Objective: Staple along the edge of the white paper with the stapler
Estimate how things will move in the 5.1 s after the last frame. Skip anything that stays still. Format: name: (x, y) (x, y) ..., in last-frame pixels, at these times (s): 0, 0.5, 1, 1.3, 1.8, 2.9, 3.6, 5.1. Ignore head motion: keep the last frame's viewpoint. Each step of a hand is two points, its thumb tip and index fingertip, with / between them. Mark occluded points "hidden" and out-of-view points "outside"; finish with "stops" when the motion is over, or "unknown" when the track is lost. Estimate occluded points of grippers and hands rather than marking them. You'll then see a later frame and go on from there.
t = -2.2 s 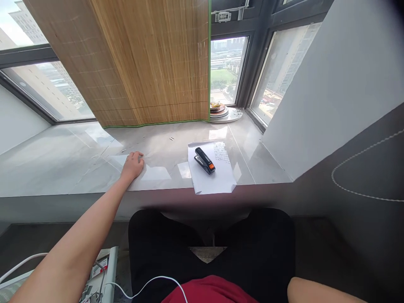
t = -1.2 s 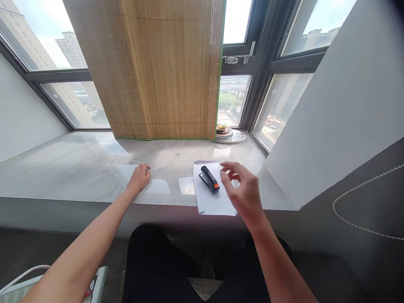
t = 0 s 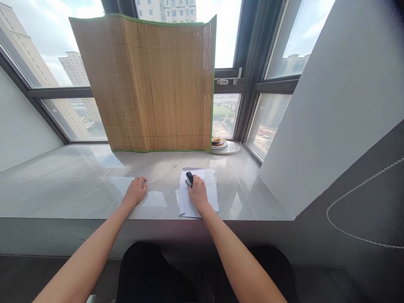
black stapler with orange button: (191, 180) (193, 186) (197, 187) (198, 189) (197, 189) (185, 187) (197, 194) (197, 194)
small strip of staples: hidden hidden hidden hidden hidden (165, 193) hidden (220, 165)
left hand: (144, 184)/(147, 182) (154, 184)/(158, 183) (191, 197)/(184, 182) (189, 194)/(184, 185) (165, 178)/(169, 179) (159, 188)/(162, 180) (160, 187)/(167, 181) (172, 170)/(172, 168)
right hand: (192, 186)/(190, 178) (193, 192)/(195, 186) (203, 192)/(199, 184) (205, 188)/(207, 186) (206, 189)/(207, 188) (189, 190)/(183, 184) (162, 196)/(158, 195) (225, 181)/(221, 180)

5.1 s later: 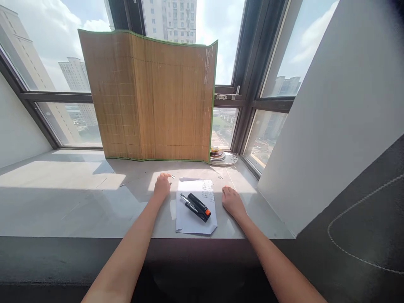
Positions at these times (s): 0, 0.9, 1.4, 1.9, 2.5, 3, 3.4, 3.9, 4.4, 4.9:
black stapler with orange button: (198, 207) (198, 207) (197, 204) (197, 205) (198, 204) (204, 199) (202, 206) (199, 211) (233, 197) (223, 189)
small strip of staples: (172, 177) (179, 189) (183, 198) hidden hidden hidden hidden hidden hidden hidden
left hand: (170, 180)/(171, 178) (175, 191)/(173, 188) (182, 200)/(177, 195) (185, 204)/(182, 200) (187, 204)/(186, 202) (187, 203)/(188, 202) (187, 210)/(189, 196) (190, 217)/(189, 202) (192, 203)/(193, 202) (209, 199)/(210, 185)
right hand: (225, 194)/(221, 192) (221, 184)/(216, 185) (198, 211)/(193, 197) (200, 209)/(194, 199) (200, 208)/(195, 199) (206, 200)/(203, 194) (204, 208)/(201, 200) (200, 213)/(197, 205) (234, 197)/(232, 192) (226, 190)/(223, 185)

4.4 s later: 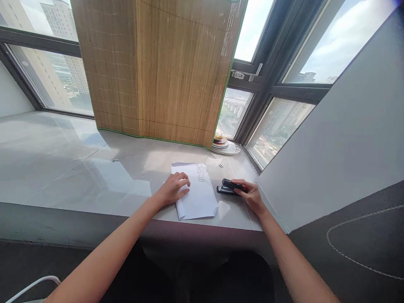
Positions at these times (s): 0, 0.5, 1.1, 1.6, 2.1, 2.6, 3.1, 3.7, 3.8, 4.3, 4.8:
black stapler with orange button: (232, 188) (223, 179) (223, 178) (218, 177) (216, 177) (216, 178) (216, 180) (223, 179) (225, 178) (201, 172) (220, 188)
white paper sheets: (194, 192) (193, 187) (197, 188) (197, 188) (197, 188) (197, 188) (197, 188) (197, 188) (197, 188) (196, 187) (220, 196)
left hand: (189, 188)/(190, 187) (207, 186)/(209, 172) (213, 188)/(213, 173) (215, 187)/(214, 173) (214, 186)/(212, 173) (214, 186)/(212, 173) (214, 187)/(213, 172) (213, 186)/(213, 172) (213, 187)/(213, 173) (186, 145)/(182, 158) (168, 141)/(165, 153)
right hand: (234, 188)/(232, 182) (226, 180)/(224, 174) (220, 180)/(214, 171) (217, 176)/(210, 170) (216, 177)/(208, 172) (216, 177)/(209, 173) (217, 178)/(208, 175) (222, 180)/(216, 169) (224, 180)/(220, 175) (203, 174)/(205, 173) (219, 189)/(220, 188)

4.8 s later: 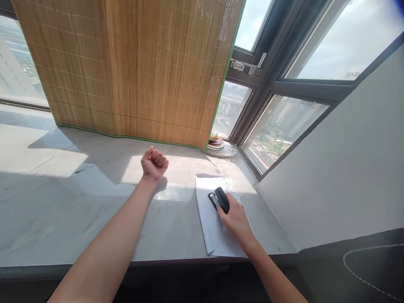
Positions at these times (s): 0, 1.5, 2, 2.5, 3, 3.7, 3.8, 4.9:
black stapler with orange button: (220, 201) (208, 204) (208, 204) (201, 187) stops
white paper sheets: (222, 216) (211, 195) stops
left hand: (153, 146)/(150, 162) (169, 150)/(162, 163) (192, 177)/(193, 178) (190, 177)/(193, 172) (192, 179)/(197, 178) (190, 174)/(193, 172) stops
right hand: (219, 204)/(220, 204) (197, 178)/(198, 167) (202, 173)/(203, 179) (203, 188)/(199, 184) (201, 193)/(199, 190) (203, 191)/(199, 183) (212, 181)/(211, 183) (215, 191)/(227, 191)

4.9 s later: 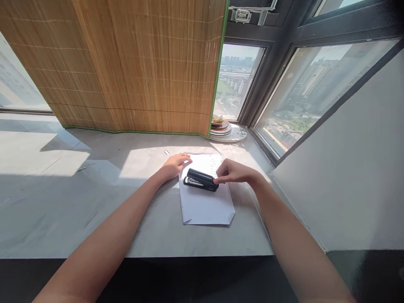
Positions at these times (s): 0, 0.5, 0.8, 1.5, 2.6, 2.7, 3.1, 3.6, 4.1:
black stapler with orange button: (201, 180) (202, 181) (199, 178) (201, 165) (199, 182) stops
small strip of staples: hidden hidden hidden hidden (188, 163) (188, 160) (208, 158) (227, 155) (231, 152)
left hand: (187, 165)/(193, 164) (183, 165)/(192, 164) (182, 164)/(190, 163) (184, 149)/(186, 163) (192, 157)/(194, 157) (193, 160)/(196, 156) (199, 166)/(203, 159) (173, 152)/(176, 150) (168, 158)/(169, 156)
right hand: (215, 184)/(230, 183) (213, 183)/(228, 182) (199, 188)/(204, 184) (209, 166)/(193, 164) (195, 179)/(201, 177) (198, 169)/(206, 171) (196, 167)/(191, 163) (227, 155)/(225, 154) (228, 153)/(227, 149)

